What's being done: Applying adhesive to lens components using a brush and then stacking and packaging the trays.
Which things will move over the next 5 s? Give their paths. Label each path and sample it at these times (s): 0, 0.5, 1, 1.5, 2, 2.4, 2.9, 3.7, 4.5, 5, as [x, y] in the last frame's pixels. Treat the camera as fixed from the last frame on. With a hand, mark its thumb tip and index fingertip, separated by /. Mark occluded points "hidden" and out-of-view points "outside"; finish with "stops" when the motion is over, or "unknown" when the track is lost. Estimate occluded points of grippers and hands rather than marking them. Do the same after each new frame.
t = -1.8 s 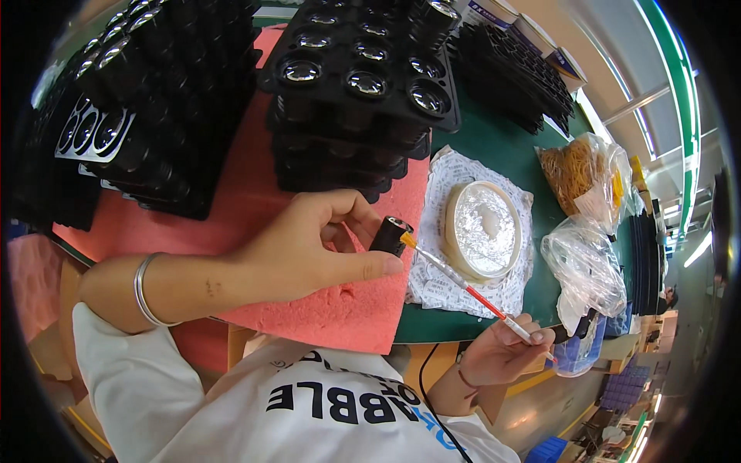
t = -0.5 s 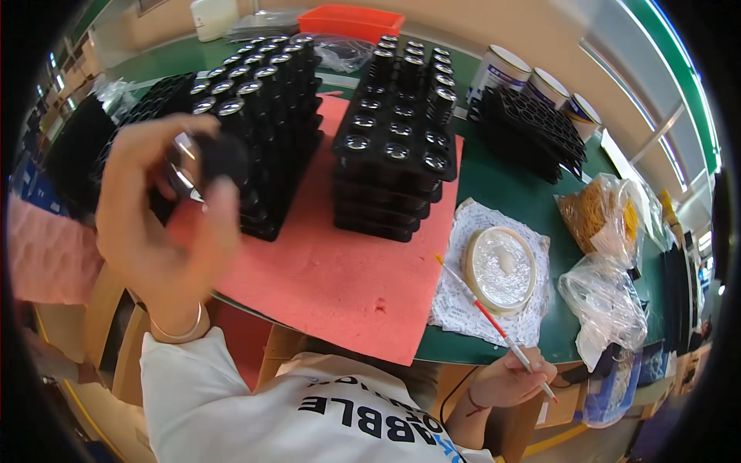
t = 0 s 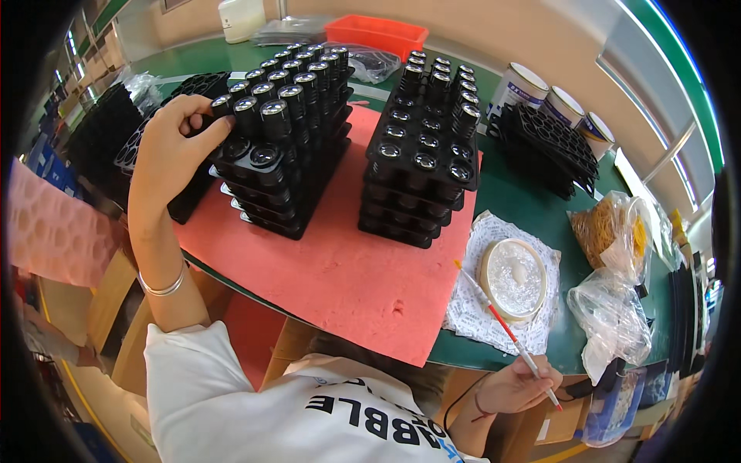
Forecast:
thin red and white brush: [507, 332] [507, 334] [506, 333] [509, 333] [545, 345] [544, 338] [508, 337] [515, 340] [511, 331] [513, 329]
black cylindrical lens component: [465, 120] [465, 120] [465, 109] [493, 124] [433, 295] [430, 282] [435, 279] [436, 270] [435, 298] [259, 140]
left hand: [223, 124]/[203, 121] [214, 98]/[197, 84] [460, 118]/[415, 85] [479, 140]/[472, 108] [419, 301]/[443, 285] [422, 302]/[432, 280] [435, 298]/[428, 283] [433, 288]/[432, 275] [419, 307]/[435, 279] [259, 158]/[238, 140]
right hand: [554, 380]/[538, 373] [552, 382]/[535, 375] [550, 384]/[538, 368] [552, 383]/[540, 366] [567, 392]/[558, 374] [588, 377]/[570, 370] [569, 375]/[555, 373] [570, 383]/[558, 378] [561, 387]/[551, 373] [559, 380]/[541, 372]

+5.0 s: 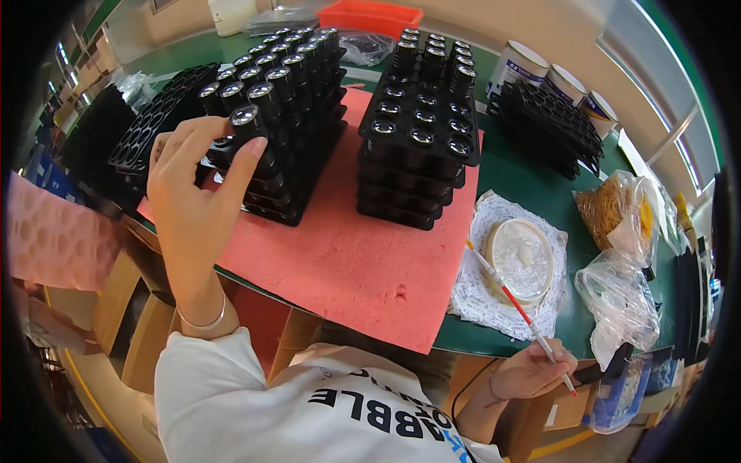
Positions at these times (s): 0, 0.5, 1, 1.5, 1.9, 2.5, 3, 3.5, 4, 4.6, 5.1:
thin red and white brush: [521, 314] [520, 316] [521, 319] [534, 318] [554, 324] [551, 318] [524, 322] [523, 318] [524, 316] [516, 323] [526, 312]
black cylindrical lens component: [463, 80] [463, 80] [479, 88] [496, 98] [442, 266] [452, 258] [455, 257] [456, 254] [457, 257] [450, 253] [456, 264]
left hand: [249, 144]/[227, 127] [252, 137]/[225, 115] [471, 92]/[437, 66] [494, 111]/[484, 85] [431, 274]/[449, 259] [450, 276]/[450, 257] [452, 278]/[451, 257] [456, 273]/[453, 257] [456, 273]/[457, 256] [456, 275]/[444, 253] [454, 283]/[456, 260]
right hand: [569, 366]/[549, 358] [567, 367]/[546, 360] [561, 373]/[551, 353] [562, 369]/[556, 350] [571, 368]/[565, 351] [598, 362]/[582, 353] [582, 368]/[567, 361] [580, 368]/[564, 360] [575, 372]/[561, 367] [578, 370]/[562, 363] [573, 372]/[557, 369]

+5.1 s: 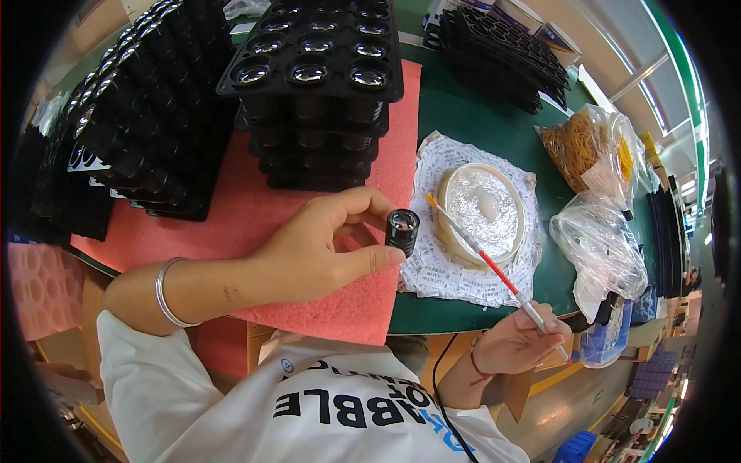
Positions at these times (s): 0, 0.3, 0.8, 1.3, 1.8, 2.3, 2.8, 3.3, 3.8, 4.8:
thin red and white brush: [498, 273] [500, 273] [509, 274] [509, 270] [506, 277] [505, 277] [511, 271] [528, 288] [527, 280] [497, 281]
black cylindrical lens component: [402, 231] [405, 295] [102, 129] [113, 118] [120, 119] stops
black cylindrical lens component: outside outside outside outside outside outside [384, 226] [368, 252] [383, 228] [390, 223]
left hand: [400, 260]/[400, 228] [379, 296]/[392, 263] [91, 153]/[72, 141] [102, 147]/[86, 138] unknown
right hand: [561, 341]/[541, 337] [563, 340]/[541, 332] [565, 337]/[539, 327] [560, 334]/[541, 324] [559, 338]/[535, 328] [554, 338]/[539, 320] [555, 347]/[543, 325] [563, 357]/[551, 332] [582, 338]/[564, 325] [563, 339]/[549, 330]

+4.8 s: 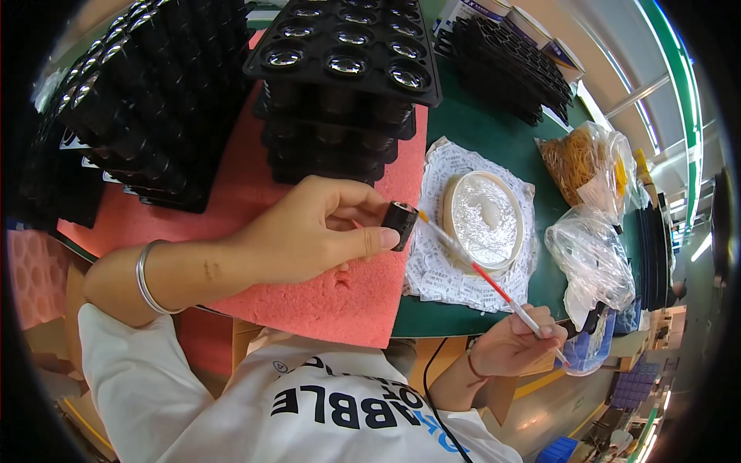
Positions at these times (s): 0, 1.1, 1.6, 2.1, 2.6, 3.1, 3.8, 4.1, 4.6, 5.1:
thin red and white brush: [494, 286] [495, 287] [504, 291] [510, 295] [509, 294] [511, 299] [510, 300] [511, 300] [509, 296] [514, 302]
black cylindrical lens component: [398, 226] [403, 235] hidden [68, 112] [70, 115] [70, 115] [70, 115] [70, 115] [70, 115] hidden
black perforated plastic tray: hidden hidden [40, 112] [40, 112] [40, 112] hidden [109, 10] [136, 12] [128, 32] [131, 37]
right hand: [557, 344]/[544, 335] [556, 343]/[537, 343] [558, 339]/[537, 328] [559, 339]/[535, 331] [558, 338]/[535, 329] stops

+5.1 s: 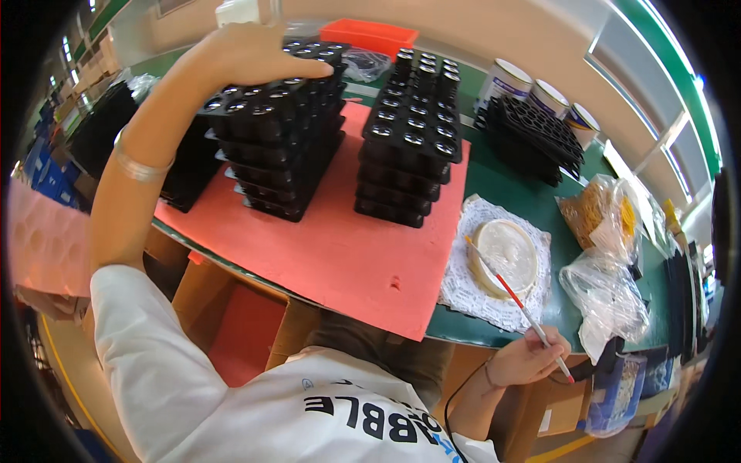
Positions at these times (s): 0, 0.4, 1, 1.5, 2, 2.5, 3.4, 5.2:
thin red and white brush: [521, 307] [546, 281] [556, 238] [551, 244] [542, 236] stops
left hand: [313, 68]/[271, 28] [327, 258]/[327, 217] [305, 247]/[306, 227] [297, 243]/[299, 230] [280, 224]/[224, 193] [299, 218]/[213, 169] [299, 214]/[234, 172] [288, 216]/[234, 179]
right hand: [565, 348]/[547, 339] [589, 311]/[579, 306] [591, 234]/[581, 240] [589, 237]/[573, 266] [479, 306]/[483, 314] [394, 303]/[406, 304] [354, 316]/[372, 269] [351, 312]/[373, 274]

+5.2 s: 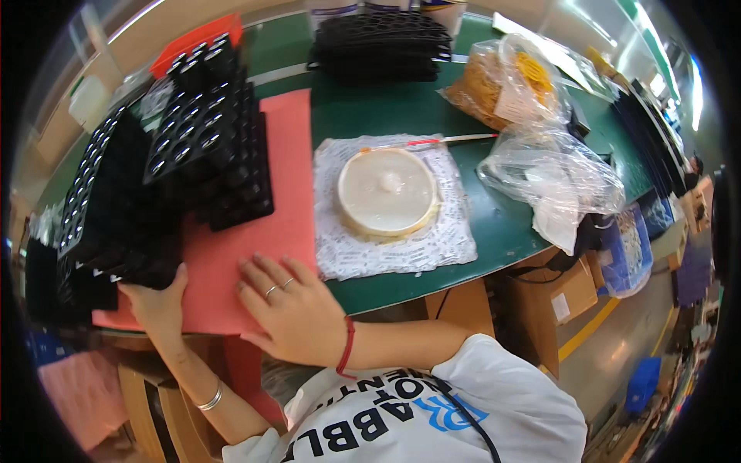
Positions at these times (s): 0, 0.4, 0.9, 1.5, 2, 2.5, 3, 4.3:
black perforated plastic tray: [86, 185] [77, 274] [83, 267] [87, 261] [91, 277] stops
stack of black trays filled with lenses: [125, 208] [118, 284] [125, 282] [126, 278] [121, 296] stops
yellow rubber band: hidden hidden hidden hidden [508, 55] [248, 235] [246, 262] [125, 350]
yellow rubber band: hidden hidden hidden hidden hidden [243, 232] [209, 272] hidden
left hand: [174, 268]/[122, 267] [200, 340]/[138, 333] [203, 343]/[140, 355] [211, 350]/[150, 351] [207, 374]/[175, 358] [264, 367]/[270, 356] [282, 380]/[264, 354] [161, 391]/[176, 392]
right hand: [253, 331]/[247, 287] [256, 326]/[248, 284] [302, 305]/[291, 256] [542, 69]/[546, 67] [513, 53]/[510, 52] [256, 247]/[254, 234] [249, 279]/[237, 267] [98, 276]/[59, 297]

